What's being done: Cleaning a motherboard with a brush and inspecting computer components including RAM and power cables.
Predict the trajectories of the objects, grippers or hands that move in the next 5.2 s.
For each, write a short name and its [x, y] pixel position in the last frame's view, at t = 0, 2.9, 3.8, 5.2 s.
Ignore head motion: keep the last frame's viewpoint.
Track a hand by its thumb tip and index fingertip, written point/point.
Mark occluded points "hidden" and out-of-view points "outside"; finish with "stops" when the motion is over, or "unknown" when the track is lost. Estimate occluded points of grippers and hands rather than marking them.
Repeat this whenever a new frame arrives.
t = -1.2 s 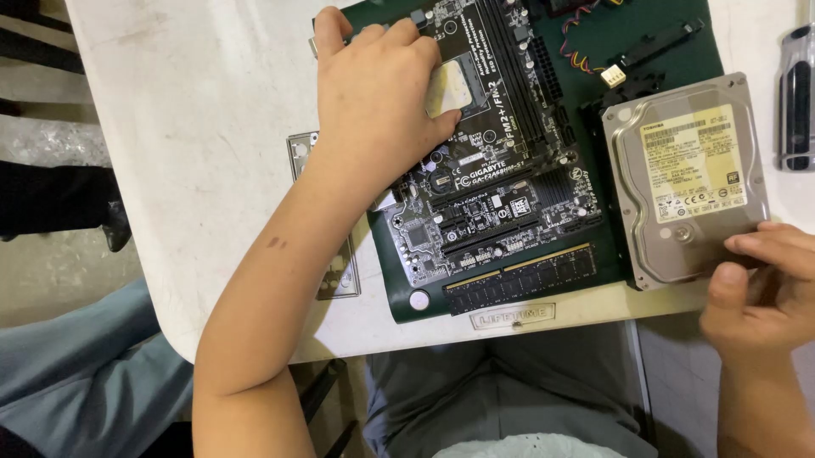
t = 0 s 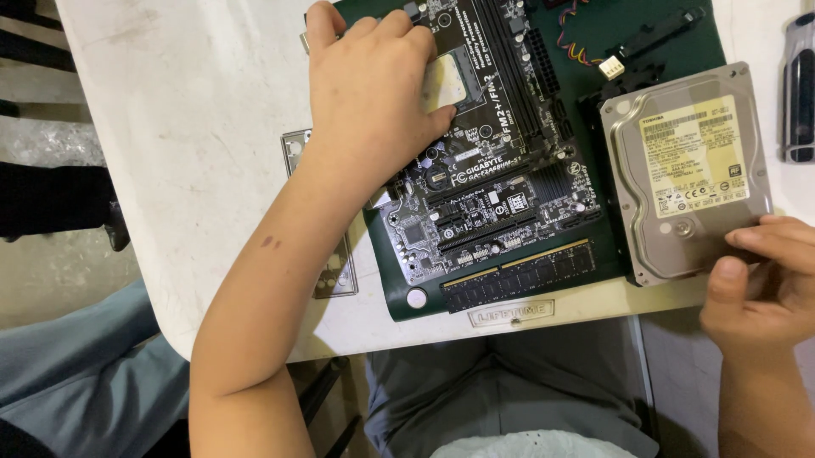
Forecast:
left hand: [452, 112]/[416, 73] [449, 114]/[425, 62] [445, 112]/[424, 62] [463, 70]/[495, 26]

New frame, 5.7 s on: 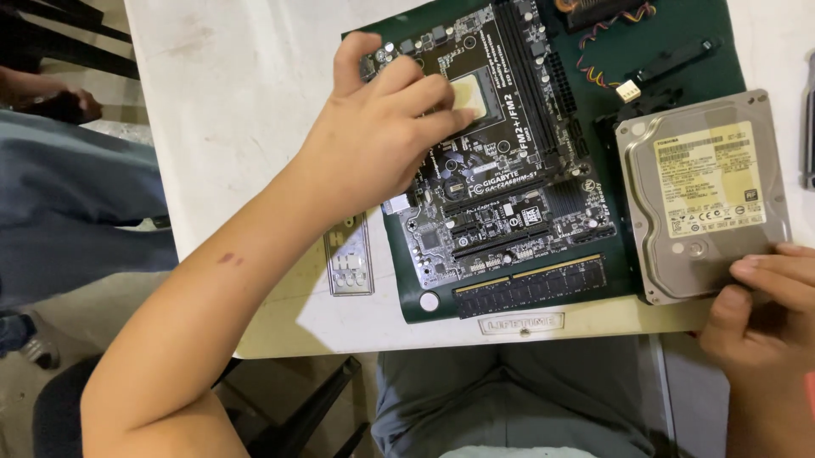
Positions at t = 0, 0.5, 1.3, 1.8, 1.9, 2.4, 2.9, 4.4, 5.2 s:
left hand: [428, 117]/[466, 113] [418, 149]/[441, 135] [469, 126]/[443, 91] [464, 120]/[437, 101] [466, 121]/[441, 89] [455, 99]/[454, 82] [473, 103]/[460, 80] [484, 118]/[462, 81] [427, 46]/[428, 17]
right hand: [737, 287]/[746, 273] [738, 285]/[742, 275] [732, 280]/[730, 273] [730, 282]/[729, 273] [730, 282]/[729, 271] [739, 270]/[733, 258] [751, 274]/[738, 262] [754, 276]/[736, 264] [763, 276]/[739, 263]

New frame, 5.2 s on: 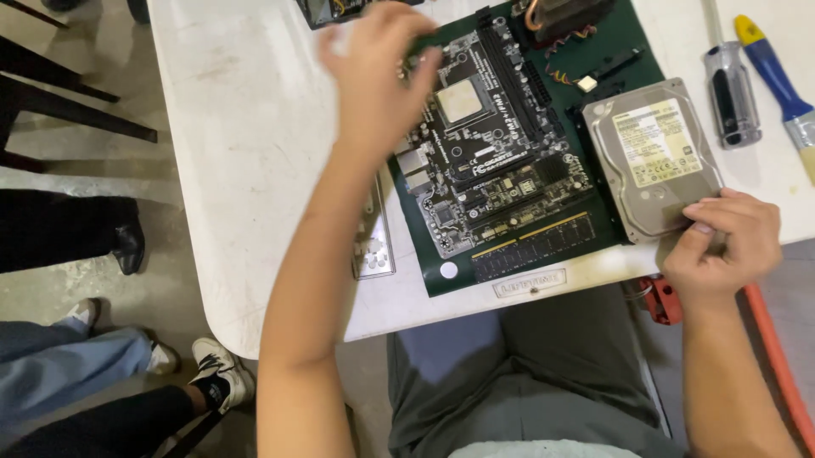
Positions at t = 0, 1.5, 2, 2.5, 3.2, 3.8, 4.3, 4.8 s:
small narrow metal strip: hidden hidden hidden [325, 196] [720, 263] [761, 266] [785, 288] [802, 325]
paintbrush with blue and yellow handle: [781, 89] [781, 89] [781, 89] [781, 89] outside outside outside outside
left hand: [433, 59]/[434, 37] [356, 195]/[335, 173] [362, 199]/[350, 197] [314, 205]/[311, 197] [674, 259]/[669, 260] [712, 266]/[706, 274] [742, 298]/[735, 310] [754, 355]/[741, 346]
right hand: [710, 218]/[691, 213] [692, 215]/[677, 204] [681, 223]/[668, 211] [791, 138]/outside outside outside outside outside

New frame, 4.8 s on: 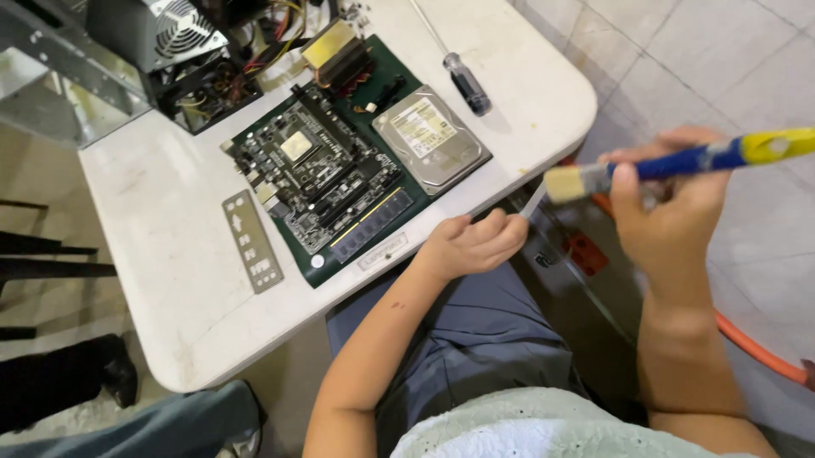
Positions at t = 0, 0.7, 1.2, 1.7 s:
small narrow metal strip: [534, 201] [496, 215] [519, 212] [353, 233]
paintbrush with blue and yellow handle: [681, 163] [613, 173] [609, 174] [605, 167]
left hand: [516, 234]/[513, 232] [517, 240]/[513, 238] [510, 233]/[512, 235] [311, 263]/[306, 256]
right hand: [624, 163]/[658, 142] [566, 187]/[582, 161] [579, 174]/[592, 155] [596, 161]/[595, 157]

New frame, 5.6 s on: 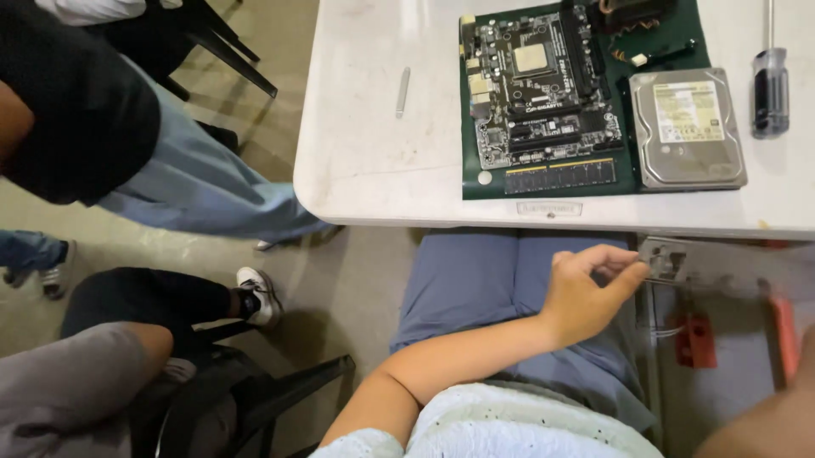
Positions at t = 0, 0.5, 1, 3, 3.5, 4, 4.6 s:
metal I/O shield plate: [716, 266] [688, 263] [697, 271] outside [662, 131] [682, 190] [738, 181]
left hand: [643, 266]/[638, 257] [609, 256]/[605, 253] [612, 266]/[605, 270] [735, 106]/[713, 114] [585, 85]/[578, 83] [594, 152]/[589, 146] [653, 180]/[649, 184]

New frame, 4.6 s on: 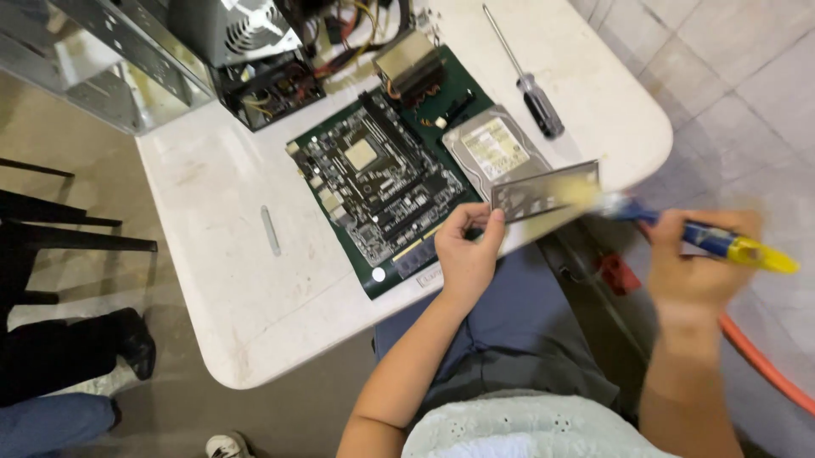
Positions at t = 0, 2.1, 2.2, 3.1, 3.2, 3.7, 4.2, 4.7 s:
metal I/O shield plate: [545, 192] [547, 157] [536, 146] [512, 136] [513, 130] [519, 124] [531, 149] [542, 157]
paintbrush with blue and yellow handle: [675, 226] [635, 237] [652, 194] [643, 157] [661, 159] [685, 166] [661, 139] [638, 198]
left hand: [495, 211]/[495, 213] [483, 164]/[481, 164] [484, 162]/[480, 164] [465, 159]/[461, 158] [459, 155]/[456, 156] [456, 153]/[456, 154] [496, 205]/[481, 214] [495, 210]/[480, 225]
right hand: [662, 212]/[683, 220] [667, 222]/[682, 229] [657, 189]/[679, 192] [648, 140]/[670, 149] [671, 145]/[696, 154] [691, 162]/[717, 168] [668, 128]/[677, 132] [677, 170]/[692, 164]

